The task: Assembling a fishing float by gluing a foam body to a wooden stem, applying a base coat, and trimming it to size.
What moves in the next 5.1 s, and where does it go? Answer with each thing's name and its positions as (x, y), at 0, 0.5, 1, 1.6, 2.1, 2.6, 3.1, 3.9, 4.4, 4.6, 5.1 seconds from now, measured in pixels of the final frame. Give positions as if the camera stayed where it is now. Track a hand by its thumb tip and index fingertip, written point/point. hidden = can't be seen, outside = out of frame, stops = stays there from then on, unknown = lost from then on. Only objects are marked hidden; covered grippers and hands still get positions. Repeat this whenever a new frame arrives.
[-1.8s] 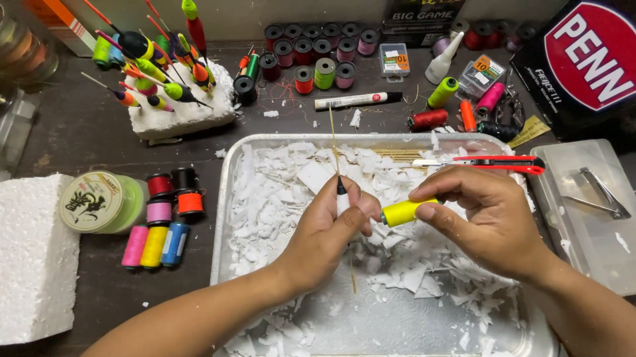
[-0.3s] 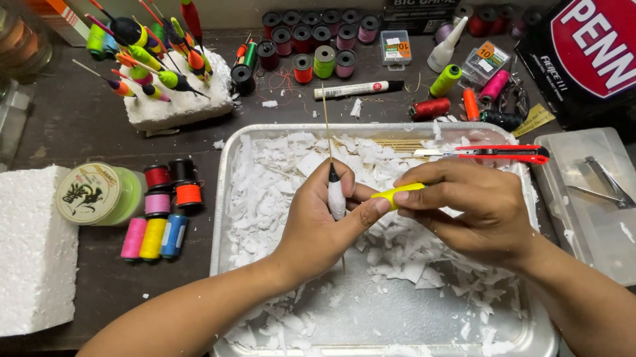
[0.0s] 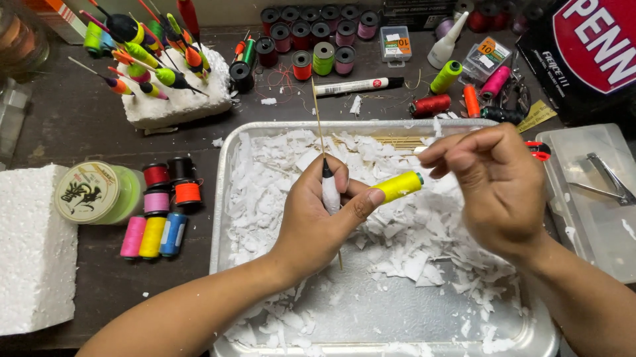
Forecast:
white foam float on a wooden stem: (330, 192) (325, 187) (326, 196) (317, 187) (328, 188) (325, 189) (319, 183) (321, 185) (333, 193) (334, 193) (305, 171)
neon yellow thread spool: (396, 187) (408, 192) (408, 201) (413, 181) (401, 194) (397, 198) (388, 186) (389, 184) (399, 210) (399, 219) (368, 315)
left hand: (377, 193)/(339, 191) (357, 180)/(341, 188) (380, 198)/(345, 195) (361, 183)/(328, 183) (379, 201)/(341, 187) (376, 203)/(337, 189) (365, 187)/(329, 180) (366, 189)/(332, 181) (381, 210)/(345, 193) (381, 211)/(348, 190) (294, 150)/(314, 152)
right hand: (458, 153)/(453, 158) (418, 205)/(415, 178) (417, 208)/(416, 187) (423, 196)/(432, 179) (407, 213)/(417, 190) (413, 189)/(406, 193) (429, 240)/(431, 243) (486, 168)/(475, 176) (428, 218)/(409, 201) (414, 228)/(405, 214) (373, 322)/(395, 306)

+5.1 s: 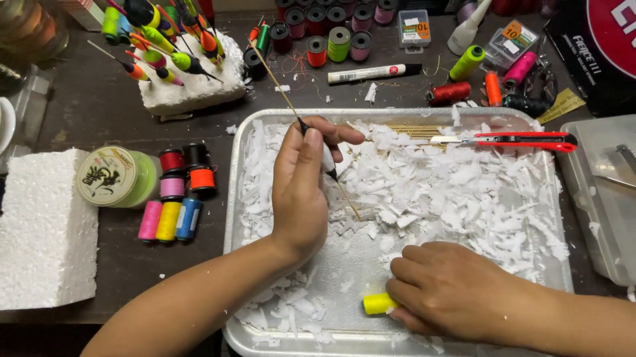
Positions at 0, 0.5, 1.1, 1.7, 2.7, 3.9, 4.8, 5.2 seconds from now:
white foam float on a wooden stem: (324, 156) (339, 132) (395, 155) (379, 122) (388, 134) (403, 183) (390, 156) (392, 160)
neon yellow thread spool: (384, 302) (381, 303) (400, 274) stops
left hand: (313, 133)/(334, 136) (334, 122)/(352, 92) (395, 149)/(409, 128) (376, 133)/(377, 107) (387, 156)/(385, 125) (419, 218)/(423, 145) (404, 176)/(387, 151) (404, 174)/(399, 151)
right hand: (387, 310)/(409, 295) (404, 302)/(400, 286) outside (442, 258)/(389, 272) (400, 183)/(416, 186) (409, 186)/(400, 176) (430, 174)/(449, 156) (420, 180)/(439, 163)

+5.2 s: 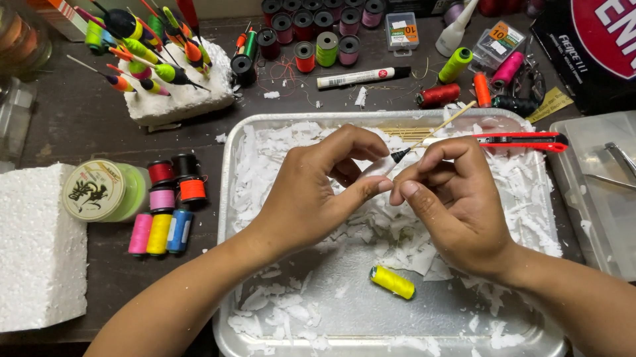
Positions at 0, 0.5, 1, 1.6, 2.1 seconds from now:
white foam float on a wooden stem: (378, 169) (360, 148) (365, 160) (372, 167) (375, 177)
left hand: (390, 182)/(384, 159) (370, 159)/(370, 132) (373, 173)/(377, 139) (376, 179)/(378, 150) (371, 177)/(384, 168)
right hand: (407, 187)/(425, 169) (399, 186)/(394, 175) (397, 186)/(392, 177) (393, 190)/(422, 176) (391, 201)/(425, 188)

